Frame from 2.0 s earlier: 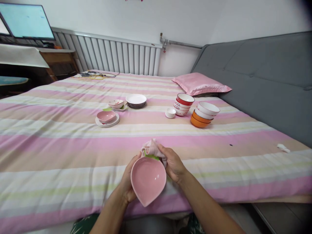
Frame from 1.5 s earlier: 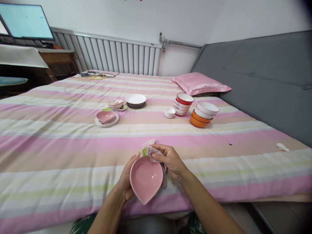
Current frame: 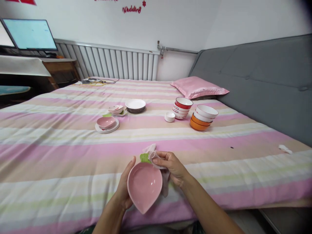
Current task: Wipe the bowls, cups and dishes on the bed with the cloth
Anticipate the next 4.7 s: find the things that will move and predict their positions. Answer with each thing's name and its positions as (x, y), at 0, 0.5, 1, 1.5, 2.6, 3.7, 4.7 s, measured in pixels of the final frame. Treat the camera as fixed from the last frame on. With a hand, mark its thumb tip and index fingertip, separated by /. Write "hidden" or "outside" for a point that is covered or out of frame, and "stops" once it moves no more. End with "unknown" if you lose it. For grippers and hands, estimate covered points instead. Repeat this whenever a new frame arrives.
pink peach-shaped bowl: (145, 186) (151, 195) (141, 179) (145, 184) (146, 185) (142, 178) (132, 170)
pale pink cloth: (155, 157) (153, 158) (160, 166) (158, 163) (157, 163) (158, 163) (147, 158)
left hand: (139, 157)/(153, 161) (147, 160)/(161, 167) (131, 156)/(147, 157) (136, 158)/(153, 161) (138, 157)/(154, 162) (131, 155)/(146, 156) (126, 154)/(137, 151)
right hand: (152, 161)/(149, 155) (151, 168)/(146, 163) (153, 157)/(149, 154) (158, 148)/(161, 164) (152, 159)/(147, 155) (153, 153)/(147, 154) (130, 195)/(131, 164)

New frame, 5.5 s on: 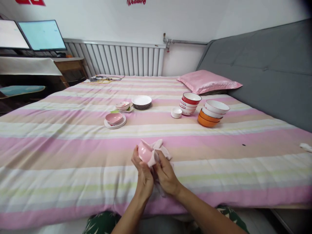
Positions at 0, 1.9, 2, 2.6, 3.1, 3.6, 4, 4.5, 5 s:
pink peach-shaped bowl: (146, 153) (159, 152) (158, 149) (158, 161) (157, 159) (156, 153) (163, 168) (152, 162) (141, 155)
pale pink cloth: (158, 153) hidden (170, 159) (166, 147) (168, 150) (170, 153) (165, 151) (156, 151) (148, 149)
left hand: (147, 158)/(139, 148) (167, 161)/(157, 158) (166, 158)/(156, 153) (162, 166)/(156, 153) (160, 159)/(153, 155) (165, 159)/(155, 155) (160, 155)/(160, 159) (149, 149)/(149, 147) (130, 148)/(142, 142)

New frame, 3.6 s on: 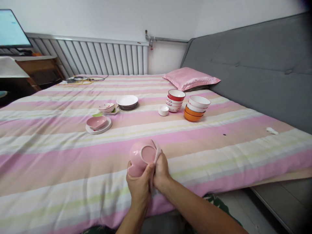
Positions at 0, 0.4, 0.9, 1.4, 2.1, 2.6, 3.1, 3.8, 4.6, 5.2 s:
pink peach-shaped bowl: (142, 157) (149, 172) (138, 166) (128, 161) (128, 152) (142, 157) (139, 173) (131, 172) (136, 163) (135, 150)
pale pink cloth: (157, 154) (151, 153) (142, 154) (135, 154) (146, 152) (152, 148) (138, 159) (138, 157) (155, 141) (149, 146)
left hand: (151, 162)/(142, 159) (145, 159)/(146, 162) (135, 154)/(135, 151) (115, 156)/(128, 147) (121, 156)/(142, 147) (141, 163)/(148, 173) (133, 162)/(142, 164) (122, 155)/(130, 149) (127, 154)/(128, 151) (140, 158)/(143, 152)
right hand: (153, 146)/(144, 148) (145, 146)/(145, 154) (146, 148)/(140, 140) (134, 164)/(136, 144) (136, 171)/(146, 150) (143, 162)/(148, 141) (131, 187)/(129, 166) (136, 172)/(130, 164) (170, 131)/(155, 128) (151, 146)/(139, 141)

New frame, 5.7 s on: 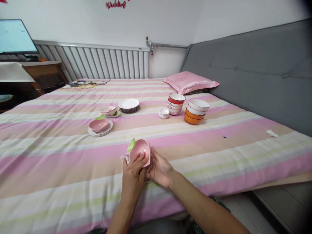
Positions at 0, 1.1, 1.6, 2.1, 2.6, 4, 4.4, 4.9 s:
pink peach-shaped bowl: (140, 151) (150, 145) (178, 123) (176, 117) (176, 117) hidden (176, 121) (176, 121)
pale pink cloth: (125, 159) (143, 157) stops
left hand: (145, 165)/(149, 157) (151, 160)/(143, 143) (152, 166)/(148, 151) (149, 166)/(148, 151) (149, 167)/(146, 152) (147, 173)/(145, 158) (141, 171)/(140, 157) (118, 168)/(119, 159)
right hand: (152, 148)/(138, 153) (160, 146)/(159, 145) (181, 122)/(181, 123) (176, 117)/(176, 118) (175, 116)/(175, 118) (167, 117)/(172, 110) (121, 120)/(123, 120) (97, 129)/(101, 129)

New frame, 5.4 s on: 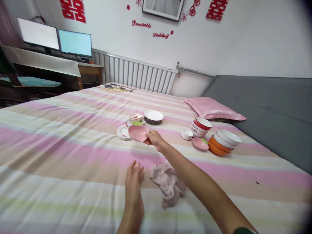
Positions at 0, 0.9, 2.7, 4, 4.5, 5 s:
pink peach-shaped bowl: (138, 133) (152, 172) hidden hidden (197, 183) (189, 188)
pale pink cloth: (168, 183) (171, 178) (173, 185) (180, 180) (205, 193) (186, 170)
left hand: (138, 163)/(137, 160) (136, 164)/(146, 159) (172, 175)/(176, 176) unknown
right hand: (143, 133)/(143, 134) (186, 174)/(186, 169) (178, 195)/(173, 189) (175, 195)/(169, 183) (205, 163)/(202, 173) (196, 170)/(188, 171)

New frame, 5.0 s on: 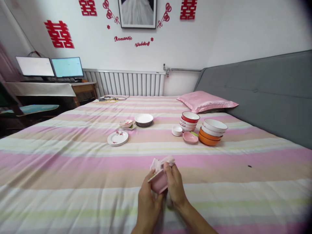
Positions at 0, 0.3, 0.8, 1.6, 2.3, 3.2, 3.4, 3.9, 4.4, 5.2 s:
pink peach-shaped bowl: (159, 181) (156, 181) (154, 171) (153, 167) (157, 183) (151, 167) (151, 168) (147, 172) (146, 173) (146, 177)
pale pink cloth: (162, 165) (161, 165) (168, 176) (169, 180) (164, 172) (167, 176) (169, 177) (169, 176) (171, 171) (165, 180)
left hand: (163, 190)/(156, 172) (160, 189)/(153, 170) (161, 179)/(152, 172) (152, 173)/(147, 158) (157, 188)/(157, 165) (147, 169)/(148, 161) (148, 170)/(144, 159) (146, 173)/(139, 161) (141, 170)/(137, 161) (143, 172)/(140, 164)
right hand: (166, 163)/(162, 166) (166, 167)/(160, 164) (170, 160)/(161, 162) (164, 163)/(160, 159) (157, 173)/(154, 169) (164, 161)/(162, 158) (164, 161)/(163, 162) (166, 160)/(166, 171) (172, 154)/(168, 161) (160, 164)/(157, 166)

